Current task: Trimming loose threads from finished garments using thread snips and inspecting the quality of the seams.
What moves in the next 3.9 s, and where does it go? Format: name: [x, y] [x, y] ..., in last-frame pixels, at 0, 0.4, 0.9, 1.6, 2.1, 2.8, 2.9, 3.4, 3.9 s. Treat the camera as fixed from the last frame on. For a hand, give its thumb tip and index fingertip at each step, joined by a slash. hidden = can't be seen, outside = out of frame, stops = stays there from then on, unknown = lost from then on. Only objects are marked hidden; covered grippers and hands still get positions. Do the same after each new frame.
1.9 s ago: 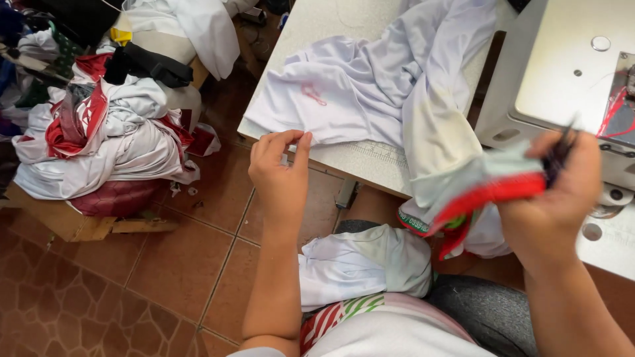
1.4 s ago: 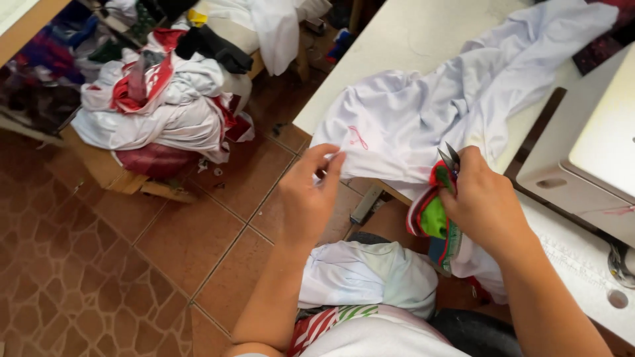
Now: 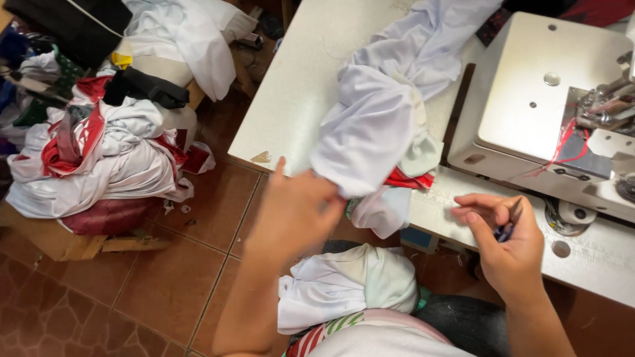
dark blue thread snips: [509, 224] [485, 262] [500, 256] [483, 269] [475, 266] [445, 237] [433, 232] [419, 222] [426, 225]
white jersey with red trim: [392, 114] [403, 109] [379, 99] [367, 129] [362, 134] [374, 137] stops
left hand: [337, 202]/[335, 206] outside [368, 119]/[358, 120] [314, 176]/[319, 174] [344, 192]/[349, 183] [368, 197]/[361, 217] [368, 198]/[372, 184] [389, 216]/[387, 205] [396, 219]/[392, 206]
right hand: [473, 215]/[501, 226] [456, 247]/[478, 262] [473, 244]/[496, 259] [453, 254]/[477, 270] [448, 254]/[475, 268] [446, 246]/[437, 236] [430, 244]/[424, 225] [408, 223]/[421, 209] [416, 227]/[446, 224]

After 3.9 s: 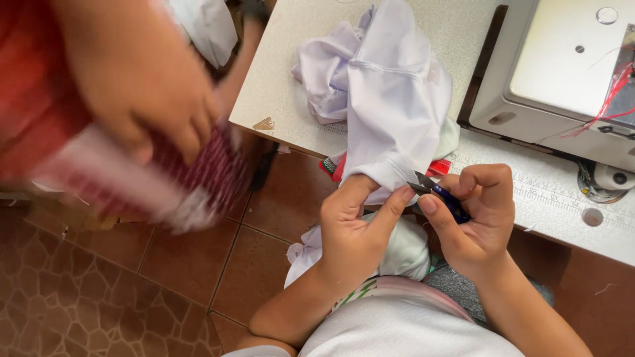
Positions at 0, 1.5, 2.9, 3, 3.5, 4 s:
dark blue thread snips: [442, 196] [448, 193] [434, 184] stops
left hand: [407, 191]/[403, 176] [422, 195]/[423, 187] [415, 186]/[422, 174] [417, 187]/[422, 173] [430, 193]/[429, 180] [426, 191]/[428, 180]
right hand: [429, 198]/[464, 195] [439, 193]/[471, 187] [442, 191]/[465, 187] stops

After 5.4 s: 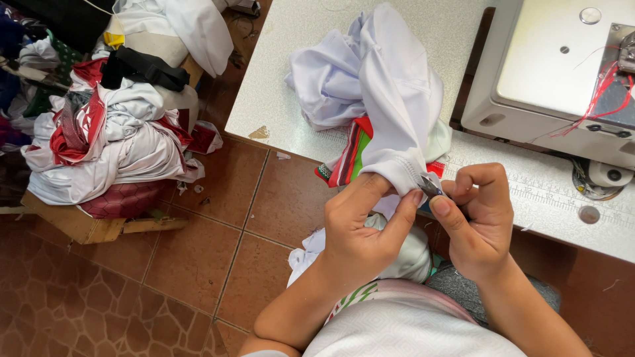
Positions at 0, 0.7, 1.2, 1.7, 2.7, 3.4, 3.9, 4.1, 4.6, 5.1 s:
dark blue thread snips: [437, 189] [428, 180] [428, 184] [430, 179] [422, 177] [429, 183] [423, 181] [425, 177] [428, 175] [427, 180]
left hand: [412, 191]/[412, 189] [417, 197]/[420, 183] [419, 194]/[418, 184] [415, 190]/[413, 181] [410, 194]/[408, 191] [412, 193]/[409, 179] [404, 185]/[412, 171] [416, 189]/[417, 181] stops
right hand: [440, 200]/[462, 195] [438, 190]/[455, 196] [435, 191]/[459, 187] [438, 189]/[457, 188] [428, 184]/[447, 190] [429, 190]/[451, 182] [432, 188]/[454, 186] stops

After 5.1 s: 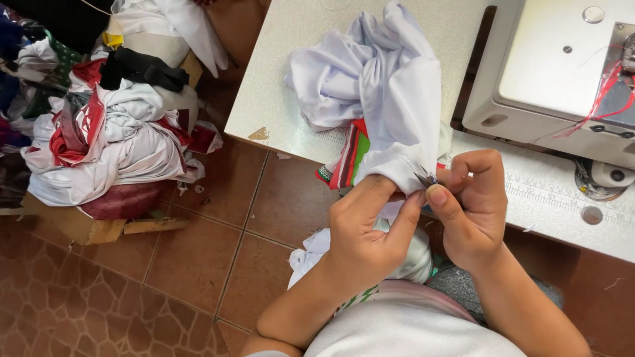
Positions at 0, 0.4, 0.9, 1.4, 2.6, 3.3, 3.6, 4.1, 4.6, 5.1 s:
dark blue thread snips: [429, 181] [427, 179] [434, 177] [519, 194] [576, 233] [585, 231] [591, 236] [590, 232] stops
white jersey with red trim: [375, 97] [374, 96] [376, 95] [378, 99] [386, 75] [396, 85] [348, 80] [327, 81] [330, 82] [366, 67]
left hand: [417, 192]/[419, 182] [412, 188]/[418, 180] [419, 192]/[426, 177] [416, 213]/[413, 213] outside/[350, 1] [370, 28]/[385, 24] [300, 28]/[307, 29] [228, 78]/[216, 62] [231, 116]/[227, 104] [344, 83]/[346, 54]
right hand: [438, 189]/[457, 186] [437, 188]/[458, 186] [448, 183]/[465, 187] [536, 198]/[546, 194] [583, 244]/[587, 240] [596, 238]/[597, 235] [604, 235]/[604, 234] [602, 231]/[607, 228] [604, 227]/[608, 225] [602, 231]/[602, 230]

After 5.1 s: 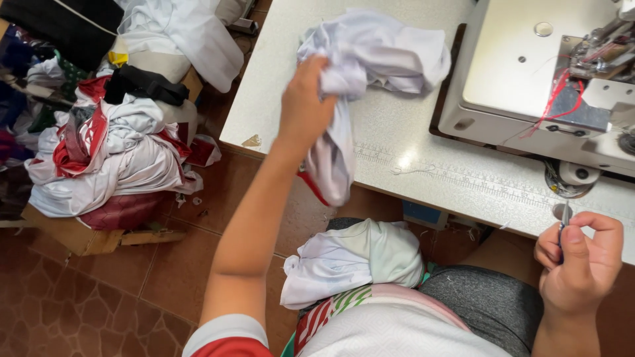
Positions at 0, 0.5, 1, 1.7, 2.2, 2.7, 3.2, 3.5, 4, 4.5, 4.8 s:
dark blue thread snips: [564, 226] [556, 246] [530, 236] [537, 240] [457, 202] [471, 186] [416, 47] [460, 175] [589, 160] [606, 183] [495, 271]
white jersey with red trim: [352, 79] [276, 50] stops
white jersey with red trim: [351, 260] [351, 260] [357, 251] [346, 92] [324, 114] [441, 82] [343, 87] [368, 107] [371, 104] [408, 92] [391, 110]
left hand: [332, 93]/[332, 67] [343, 120]/[353, 145] [326, 211]/[334, 186] [254, 23]/[250, 14] [338, 183]/[298, 122] [337, 42]/[351, 14] [275, 112]/[278, 99] [330, 130]/[344, 100] [201, 11]/[198, 11] [291, 4]/outside [301, 46]/[324, 27]
right hand: [573, 226]/[575, 226] [574, 235]/[558, 226] [530, 248]/[515, 250] [539, 252]/[522, 256] [434, 216]/[456, 212] [432, 188]/[459, 182] [384, 71]/[411, 11] [402, 185]/[445, 186] [531, 116]/[591, 141] [527, 136]/[564, 174] [462, 242]/[487, 274]

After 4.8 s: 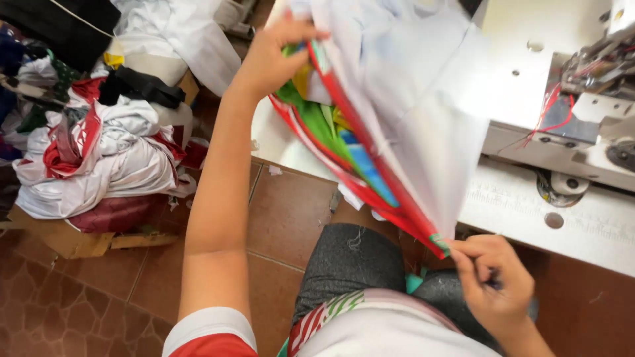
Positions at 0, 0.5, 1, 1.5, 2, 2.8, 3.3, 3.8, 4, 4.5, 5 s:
dark blue thread snips: [493, 281] [486, 306] [435, 234] [428, 241] [415, 232] [413, 223] [423, 238] [419, 222] [418, 219] [417, 217] [414, 222]
white jersey with red trim: [392, 119] [367, 130] [357, 134] [354, 137] [354, 140] [355, 139] [355, 133] [348, 133] [346, 129] [345, 128] [354, 128]
left hand: [303, 54]/[326, 35] [381, 200]/[376, 212] [386, 217]/[386, 212] [398, 237]/[402, 230] [397, 240]/[401, 234] [397, 239]/[398, 236] [395, 233]/[395, 233] [397, 234]/[396, 235] [400, 237]/[397, 233] [401, 237]/[398, 235] [395, 233]/[398, 228]
right hand: [460, 251]/[485, 284] [441, 284]/[473, 310] [430, 241]/[426, 237] [418, 242]/[415, 237] [421, 238]/[415, 249] [420, 230]/[411, 243] [414, 238]/[415, 220] [422, 234]/[425, 217] [420, 230]/[425, 217] [420, 226]/[425, 218] [414, 232]/[422, 221]

